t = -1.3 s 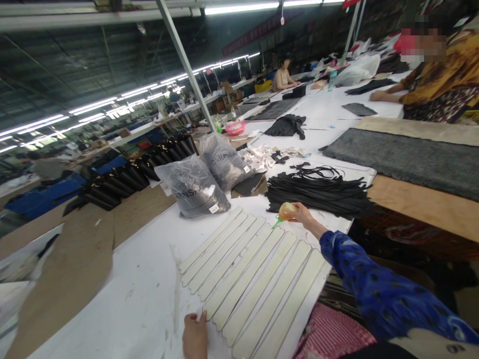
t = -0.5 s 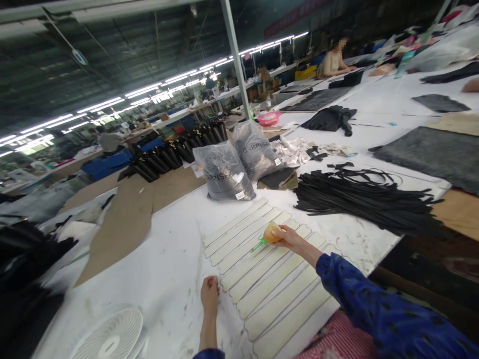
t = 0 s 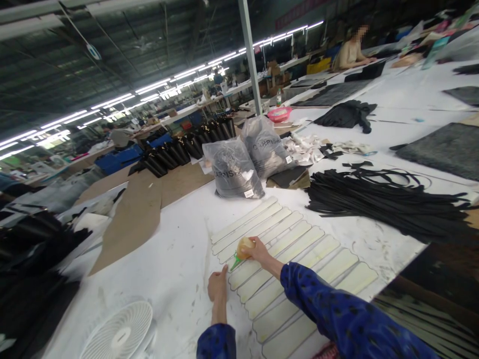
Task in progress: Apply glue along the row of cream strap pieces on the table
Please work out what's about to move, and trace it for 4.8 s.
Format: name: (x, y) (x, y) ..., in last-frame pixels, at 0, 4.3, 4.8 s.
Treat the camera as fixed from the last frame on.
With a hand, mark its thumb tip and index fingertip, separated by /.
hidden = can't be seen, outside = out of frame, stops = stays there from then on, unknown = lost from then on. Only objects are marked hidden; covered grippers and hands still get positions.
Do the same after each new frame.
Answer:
amber glue bottle with green nozzle: (245, 248) (315, 206) (322, 204)
right hand: (241, 249)/(248, 241) (313, 206)/(321, 201) (319, 203)/(328, 198)

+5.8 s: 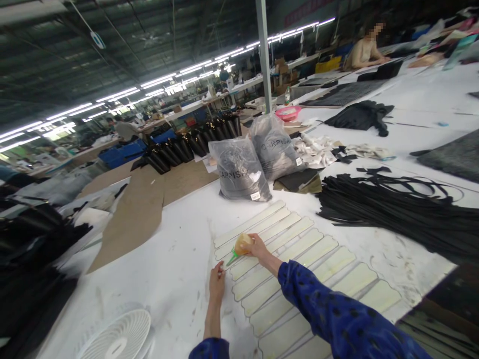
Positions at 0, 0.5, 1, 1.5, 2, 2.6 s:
amber glue bottle with green nozzle: (242, 245) (243, 245) (252, 240) (264, 233) (274, 227) (285, 220)
right hand: (240, 244)/(248, 238) (239, 245)/(247, 238) (249, 240)/(256, 234) (262, 232)/(268, 226) unknown

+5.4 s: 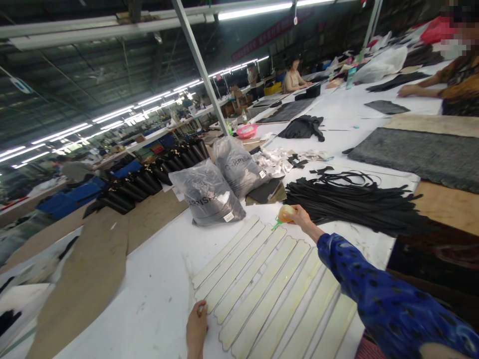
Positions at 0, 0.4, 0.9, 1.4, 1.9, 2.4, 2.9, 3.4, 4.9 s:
amber glue bottle with green nozzle: (285, 214) (283, 216) (258, 234) (212, 269) (210, 271) (219, 263) (227, 255) (236, 246) (257, 225)
left hand: (203, 307)/(205, 303) (202, 308)/(205, 302) (201, 303)/(202, 304) (198, 300)/(197, 295) stops
right hand: (283, 215)/(289, 208) (280, 215)/(287, 209) (258, 232)/(260, 230) (209, 269)/(218, 260) (205, 273)/(214, 261) (216, 263)/(223, 255) (224, 255)/(231, 247) (233, 246)/(240, 238) (255, 225)/(261, 219)

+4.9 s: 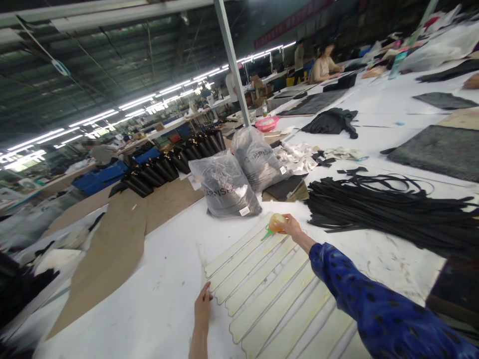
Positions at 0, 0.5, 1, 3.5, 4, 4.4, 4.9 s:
amber glue bottle with green nozzle: (276, 223) (283, 220) (290, 215) (227, 248) (237, 240) (244, 236) (253, 229)
right hand: (274, 223)/(281, 217) (281, 218)/(288, 214) (288, 213)/(295, 209) (225, 248)/(232, 241) (234, 240)/(242, 234) (241, 235)/(249, 230) (250, 229)/(257, 223)

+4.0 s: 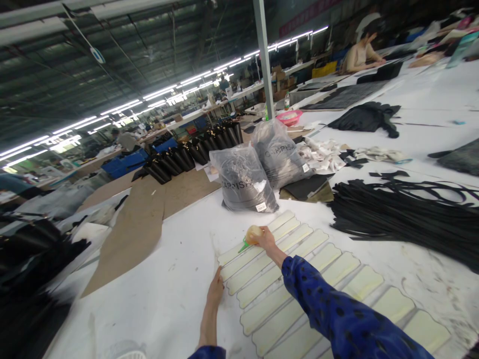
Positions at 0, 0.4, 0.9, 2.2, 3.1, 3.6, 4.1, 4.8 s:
amber glue bottle with green nozzle: (253, 235) (260, 232) (270, 226) (293, 214) (305, 208) (314, 205) (283, 222) (239, 246)
right hand: (250, 235)/(258, 229) (258, 231)/(265, 226) (267, 226)/(275, 221) (291, 213)/(299, 209) (303, 206)/(312, 203) (312, 204)/(321, 201) unknown

